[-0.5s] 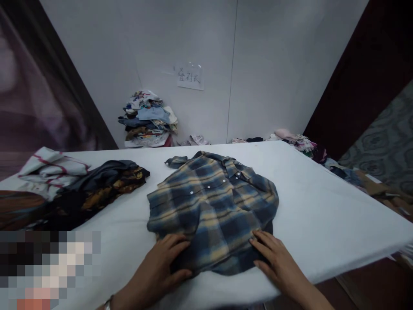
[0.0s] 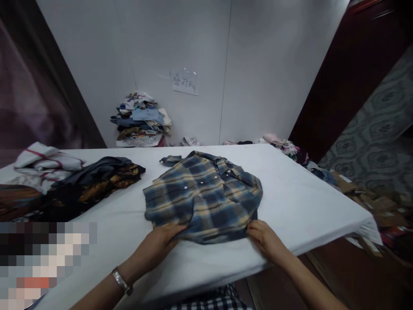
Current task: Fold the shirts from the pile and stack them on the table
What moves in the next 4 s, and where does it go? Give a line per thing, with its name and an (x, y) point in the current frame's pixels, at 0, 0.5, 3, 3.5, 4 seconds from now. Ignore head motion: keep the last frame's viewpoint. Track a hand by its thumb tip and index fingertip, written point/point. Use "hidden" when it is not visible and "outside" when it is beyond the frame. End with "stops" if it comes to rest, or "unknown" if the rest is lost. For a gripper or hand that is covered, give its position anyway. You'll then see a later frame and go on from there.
blue and yellow plaid shirt: (203, 198) (196, 211) (190, 196) (192, 197) (200, 203)
left hand: (179, 237)/(188, 227) (140, 235)/(149, 229) (143, 203)/(142, 209) unknown
right hand: (248, 235)/(243, 234) (254, 205)/(247, 205) (248, 146)/(248, 139) (253, 190)/(254, 192) (278, 198)/(276, 195)

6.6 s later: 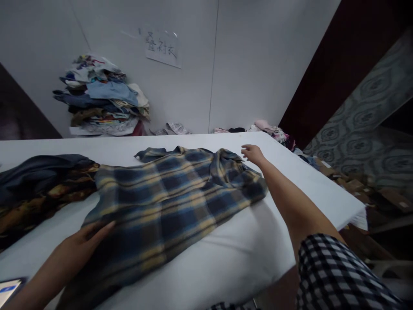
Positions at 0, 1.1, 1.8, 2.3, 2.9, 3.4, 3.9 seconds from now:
blue and yellow plaid shirt: hidden (196, 192) (195, 200) (181, 207) (179, 208) (174, 206) (167, 200)
right hand: (242, 152)/(241, 149) (250, 200)/(244, 198) (251, 200)/(244, 193) (265, 190)/(265, 193) (260, 200)/(257, 189) (253, 194)/(249, 195) (243, 184)/(241, 183)

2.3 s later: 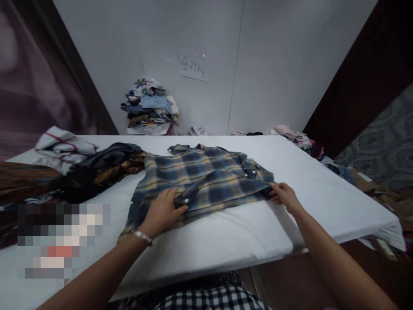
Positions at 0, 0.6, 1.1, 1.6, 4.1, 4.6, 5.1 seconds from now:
blue and yellow plaid shirt: (197, 185) (196, 185) (192, 185) (187, 180) (188, 194) (190, 194) (191, 193)
left hand: (182, 203)/(177, 192) (154, 194)/(152, 201) (179, 192)/(177, 189) (173, 186)/(172, 185) (138, 198)/(151, 189) unknown
right hand: (270, 183)/(270, 187) (263, 190)/(263, 182) (258, 186)/(255, 187) (250, 176)/(248, 176) (239, 153)/(238, 153) (283, 175)/(282, 174) (230, 150)/(232, 153)

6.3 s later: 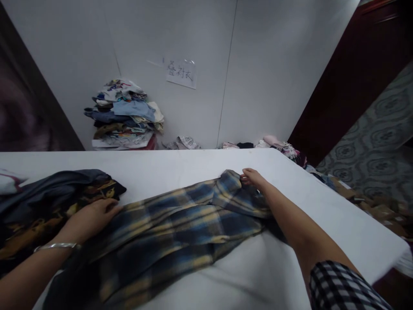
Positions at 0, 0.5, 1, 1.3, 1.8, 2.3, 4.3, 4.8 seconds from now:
blue and yellow plaid shirt: (177, 231) (178, 234) (185, 240) (185, 241) (189, 260) (181, 233) (176, 234) (178, 231)
left hand: (122, 206)/(118, 206) (118, 248)/(120, 231) (107, 219)/(111, 214) (107, 256)/(115, 254) (208, 225)/(201, 187) (178, 218)/(188, 213) (118, 220)/(121, 215) unknown
right hand: (242, 173)/(240, 174) (279, 221)/(270, 211) (317, 183)/(310, 176) (314, 193)/(308, 186) (229, 178)/(217, 165) (227, 180)/(217, 172) (231, 196)/(234, 189) (209, 236)/(206, 214)

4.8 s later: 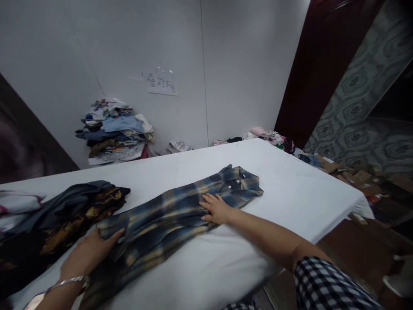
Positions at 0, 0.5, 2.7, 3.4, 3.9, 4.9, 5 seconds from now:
blue and yellow plaid shirt: (177, 215) (182, 215) (218, 194) (219, 201) (220, 203) (210, 220) (212, 220)
right hand: (203, 214)/(200, 200) (189, 232)/(187, 214) (231, 184)/(227, 194) (245, 208)/(242, 206) (233, 200)/(234, 202) unknown

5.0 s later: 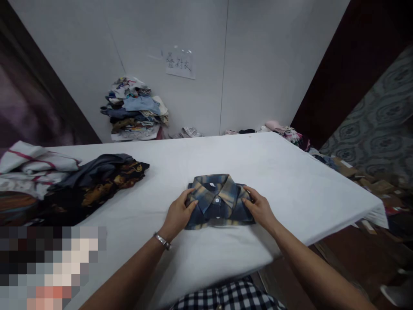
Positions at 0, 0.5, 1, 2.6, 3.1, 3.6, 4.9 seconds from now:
blue and yellow plaid shirt: (217, 202) (216, 198) (218, 197) (259, 162) stops
dark gray shirt: (98, 169) (98, 169) (98, 169) (98, 169) (98, 169) (130, 144) (215, 144)
left hand: (196, 200)/(194, 189) (211, 207)/(210, 192) (204, 215)/(217, 203) (101, 198)/(94, 194) (80, 184)/(71, 180) (123, 129)/(127, 130) (120, 145)/(127, 136)
right hand: (242, 200)/(241, 187) (229, 213)/(226, 196) (235, 230)/(230, 226) unknown

